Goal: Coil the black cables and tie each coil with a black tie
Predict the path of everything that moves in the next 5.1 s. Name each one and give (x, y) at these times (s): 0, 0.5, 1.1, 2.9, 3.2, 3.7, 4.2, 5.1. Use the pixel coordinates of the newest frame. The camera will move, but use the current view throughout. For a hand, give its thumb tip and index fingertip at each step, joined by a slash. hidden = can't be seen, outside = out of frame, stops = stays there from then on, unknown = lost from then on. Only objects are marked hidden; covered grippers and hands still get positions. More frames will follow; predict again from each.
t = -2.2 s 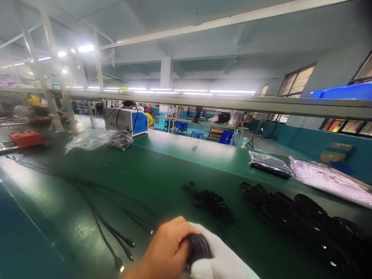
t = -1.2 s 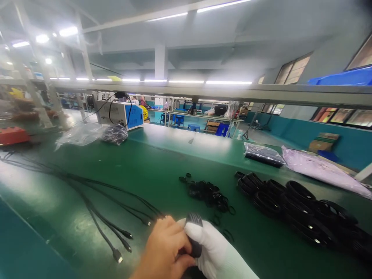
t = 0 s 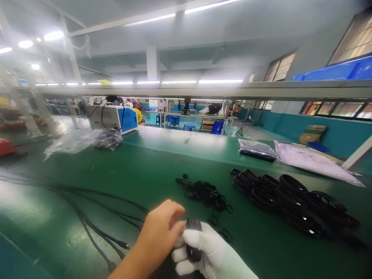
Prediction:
black cable: (194, 239) (198, 236) (210, 220) (209, 218) (197, 226) (197, 230) (206, 238) (196, 234)
left hand: (177, 223)/(183, 220) (187, 251)/(190, 244) (185, 215)/(190, 209) (177, 245)/(186, 240) (184, 252)/(197, 212) (188, 256)/(195, 225) (187, 245)/(192, 251) (179, 220)/(195, 216)
right hand: (185, 232)/(180, 234) (194, 224)/(189, 232) (200, 213)/(198, 211) (199, 234)/(194, 215) (185, 241)/(182, 209) (180, 235)/(180, 208) (192, 243)/(190, 228) (198, 225)/(190, 222)

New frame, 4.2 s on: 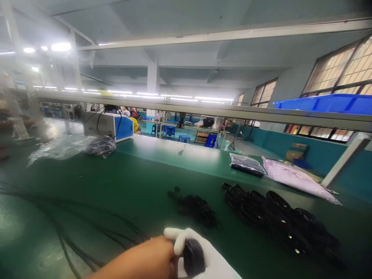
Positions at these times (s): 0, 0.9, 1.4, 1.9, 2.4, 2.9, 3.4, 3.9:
black cable: (194, 257) (184, 253) (179, 244) (177, 241) (178, 238) (176, 243) (179, 247) (176, 236)
left hand: (174, 266)/(179, 272) (167, 236)/(184, 233) (166, 229)/(178, 224) (172, 217)/(174, 223) (178, 234)/(173, 242) (165, 233)/(178, 230) (168, 240)/(180, 221) (169, 231)/(178, 220)
right hand: (179, 262)/(178, 245) (186, 242)/(178, 239) (186, 226)/(170, 232) (174, 247)/(172, 222) (176, 256)/(169, 230) (175, 261)/(168, 231) (189, 235)/(165, 242) (173, 253)/(170, 230)

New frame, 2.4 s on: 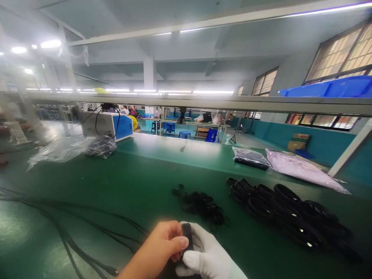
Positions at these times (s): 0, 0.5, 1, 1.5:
black cable: (187, 240) (185, 245) (189, 250) (184, 238)
left hand: (186, 236)/(181, 244) (173, 234)/(186, 231) (177, 243)/(188, 221) (176, 232)/(185, 220)
right hand: (186, 261)/(177, 232) (185, 265)/(175, 233) (198, 238)/(173, 245) (182, 257)/(177, 231)

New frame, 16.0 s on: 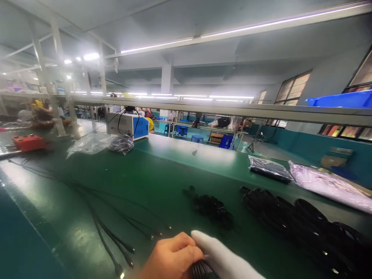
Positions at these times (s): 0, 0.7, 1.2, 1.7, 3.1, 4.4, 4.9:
black cable: (201, 270) (201, 263) (200, 263) (202, 256) (214, 250) hidden hidden
black tie: hidden hidden hidden hidden hidden (202, 240) (198, 233)
left hand: (192, 257)/(205, 265) (190, 249)/(195, 238) (188, 249)/(191, 245) (186, 268)/(190, 259) (192, 219)/(192, 229) (197, 226)/(193, 234) (188, 262)/(199, 239)

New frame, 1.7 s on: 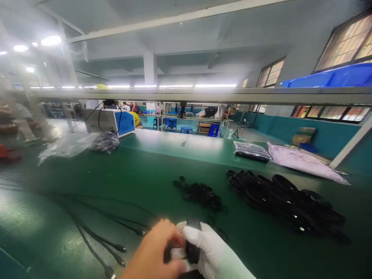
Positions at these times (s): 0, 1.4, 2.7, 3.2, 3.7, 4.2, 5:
black cable: (193, 240) (203, 234) hidden hidden (194, 234) stops
left hand: (178, 254)/(182, 245) (182, 208)/(182, 217) (186, 214)/(183, 222) (179, 249)/(190, 225) (188, 252)/(195, 234) (186, 227)/(189, 231) (183, 217)/(194, 216)
right hand: (185, 228)/(183, 236) (198, 238)/(192, 223) unknown

